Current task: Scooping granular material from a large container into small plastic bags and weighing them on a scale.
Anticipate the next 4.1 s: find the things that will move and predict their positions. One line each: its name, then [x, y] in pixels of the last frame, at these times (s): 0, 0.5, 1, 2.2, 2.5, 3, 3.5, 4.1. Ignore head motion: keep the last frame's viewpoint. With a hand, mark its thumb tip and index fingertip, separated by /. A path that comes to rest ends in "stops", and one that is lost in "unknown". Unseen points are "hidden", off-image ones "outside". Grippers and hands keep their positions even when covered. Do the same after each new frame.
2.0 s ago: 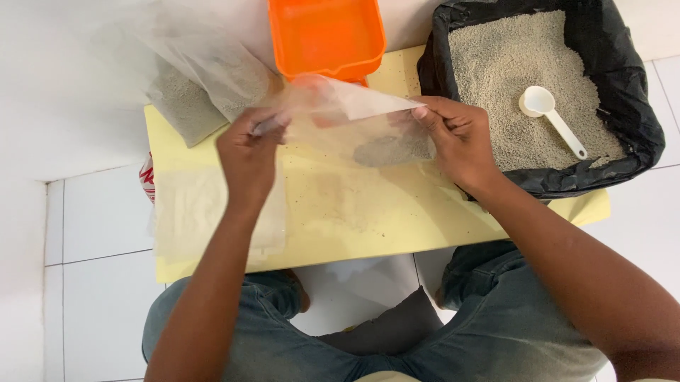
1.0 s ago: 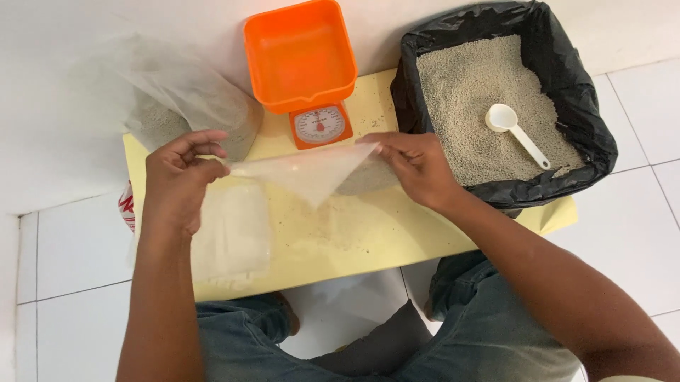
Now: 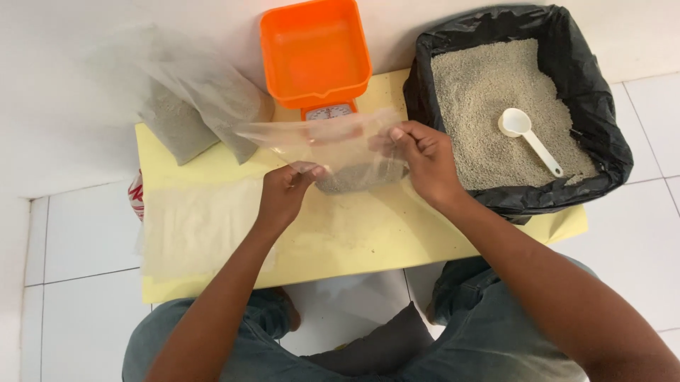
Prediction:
clear plastic bag with a little granular material: [345, 152] [348, 164] [341, 158] [339, 166] [339, 167] [334, 171] [333, 177] [347, 180]
left hand: [320, 166]/[325, 166] [312, 167]/[314, 181] [333, 198]/[324, 183] [324, 153]/[319, 129] [301, 160]/[301, 125] [277, 153]/[274, 151] [291, 150]/[282, 142] [296, 186]/[308, 132]
right hand: [392, 130]/[378, 133] [378, 189]/[382, 179] [364, 187]/[364, 170] [381, 131]/[379, 128] [383, 136]/[381, 130] [382, 138]/[380, 137] [363, 158]/[353, 145] [387, 158]/[367, 139]

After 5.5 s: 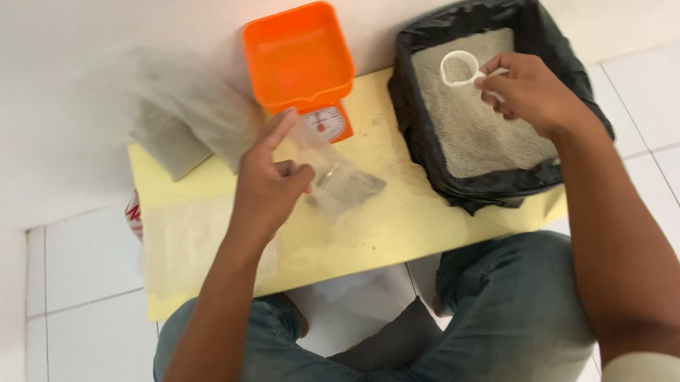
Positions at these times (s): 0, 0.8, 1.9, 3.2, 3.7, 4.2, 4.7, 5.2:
clear plastic bag with a little granular material: [335, 173] [326, 197] [324, 189] [340, 166] [338, 167] [338, 169] [342, 172] [345, 172]
white plastic measuring scoop: [473, 74] [309, 152] [345, 151] [544, 130] [527, 139] [457, 130] [442, 67] [508, 52]
left hand: [304, 171]/[297, 115] [318, 182]/[310, 130] [297, 179]/[306, 120] [292, 188]/[301, 121] [295, 188]/[304, 120] [294, 188]/[301, 122] [295, 189]/[303, 126] [301, 190]/[308, 127]
right hand: [478, 81]/[478, 86] [327, 154]/[328, 158] [400, 162]/[384, 166] [581, 153]/[570, 157] [557, 162]/[557, 174] [481, 142]/[477, 151] [470, 81]/[448, 65] [537, 68]/[512, 58]

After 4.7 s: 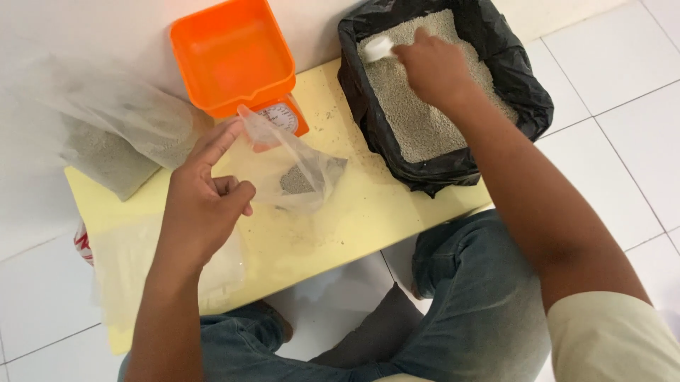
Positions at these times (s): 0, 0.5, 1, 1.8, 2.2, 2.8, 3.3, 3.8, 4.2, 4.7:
white plastic measuring scoop: [385, 50] [446, 29] [427, 71] [453, 52] [397, 77] [417, 95] [427, 119] [454, 124] [459, 88] [434, 91]
left hand: [242, 191]/[242, 123] [249, 191]/[249, 124] [251, 194]/[251, 124] [249, 189]/[237, 123] [255, 185]/[244, 117] [249, 189]/[237, 122] [242, 195]/[232, 127] [239, 200]/[242, 145] [239, 199]/[246, 151] [242, 197]/[261, 157]
right hand: [415, 62]/[392, 48] [476, 43]/[452, 36] [459, 80]/[430, 82] [495, 69]/[457, 55] [424, 84]/[402, 75] [440, 83]/[420, 90] [450, 92]/[432, 107] [488, 90]/[461, 103] [499, 57]/[469, 63] [467, 62]/[445, 70]

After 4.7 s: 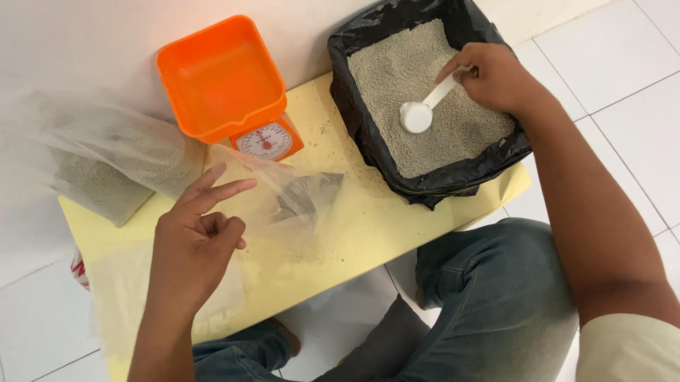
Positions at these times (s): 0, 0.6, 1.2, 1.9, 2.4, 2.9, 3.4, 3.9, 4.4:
white plastic measuring scoop: [427, 105] [403, 53] [436, 28] [377, 52] [409, 82] [455, 75] [466, 87] [466, 87] [453, 83]
left hand: [234, 227]/[253, 185] [237, 227]/[257, 191] [239, 226]/[252, 175] [233, 222]/[229, 174] [253, 217]/[228, 163] [290, 207]/[223, 168] [283, 220]/[253, 171] [245, 226]/[240, 157] [251, 228]/[242, 160]
right hand: [459, 73]/[437, 83] [435, 62]/[430, 55] [456, 48]/[451, 39] [400, 81]/[393, 77] [433, 85]/[416, 84] [467, 77]/[469, 96] [308, 173]/[302, 160] [324, 146]/[321, 139] [464, 103]/[465, 101]

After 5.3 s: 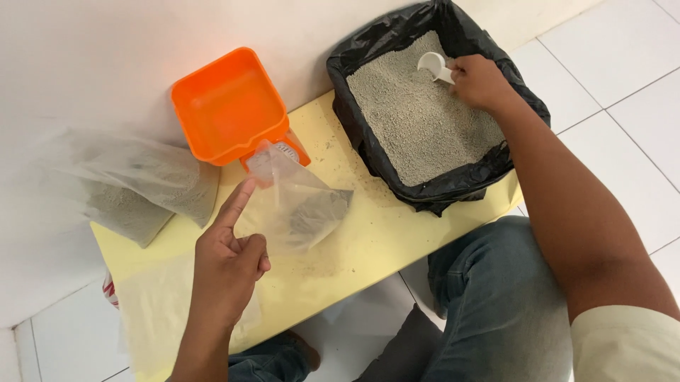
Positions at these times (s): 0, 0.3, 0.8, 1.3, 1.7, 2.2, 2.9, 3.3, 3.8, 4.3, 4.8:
white plastic measuring scoop: [439, 70] [441, 64] [350, 83] [273, 178] [274, 195] [338, 127] [422, 157] [435, 112] [291, 174] [273, 190] [402, 130]
left hand: [259, 245]/[254, 180] [258, 242]/[253, 180] [296, 212]/[241, 179] [286, 219]/[249, 169] [265, 227]/[249, 170] [247, 237]/[239, 174] [252, 240]/[246, 178] [252, 237]/[247, 179] [269, 232]/[258, 169] [266, 229]/[254, 173] [265, 232]/[251, 176]
right hand: [457, 72]/[446, 69] [451, 65]/[444, 71] [371, 86]/[360, 98] [300, 178]/[292, 168] [339, 178]/[297, 171] [370, 138]/[350, 123] [431, 145]/[426, 155] [444, 107]/[442, 130] [328, 175]/[311, 178] [326, 192]/[303, 179] [439, 136]/[425, 136]

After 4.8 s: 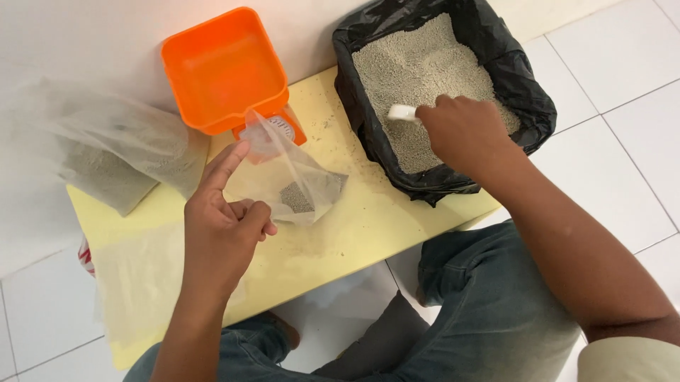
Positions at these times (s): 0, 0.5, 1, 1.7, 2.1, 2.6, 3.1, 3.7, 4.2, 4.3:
white plastic measuring scoop: [409, 114] [435, 118] [390, 84] [283, 161] [488, 119] [459, 140] [467, 85] [455, 81] [463, 74] [462, 75]
right hand: [446, 124]/[431, 123] [456, 115]/[452, 133] [416, 95]/[399, 107] [322, 171]/[303, 156] [526, 115]/[528, 131] [473, 133]/[480, 150] [483, 83]/[491, 101] [472, 78]/[458, 97] [477, 73]/[475, 88] [475, 74]/[473, 91]

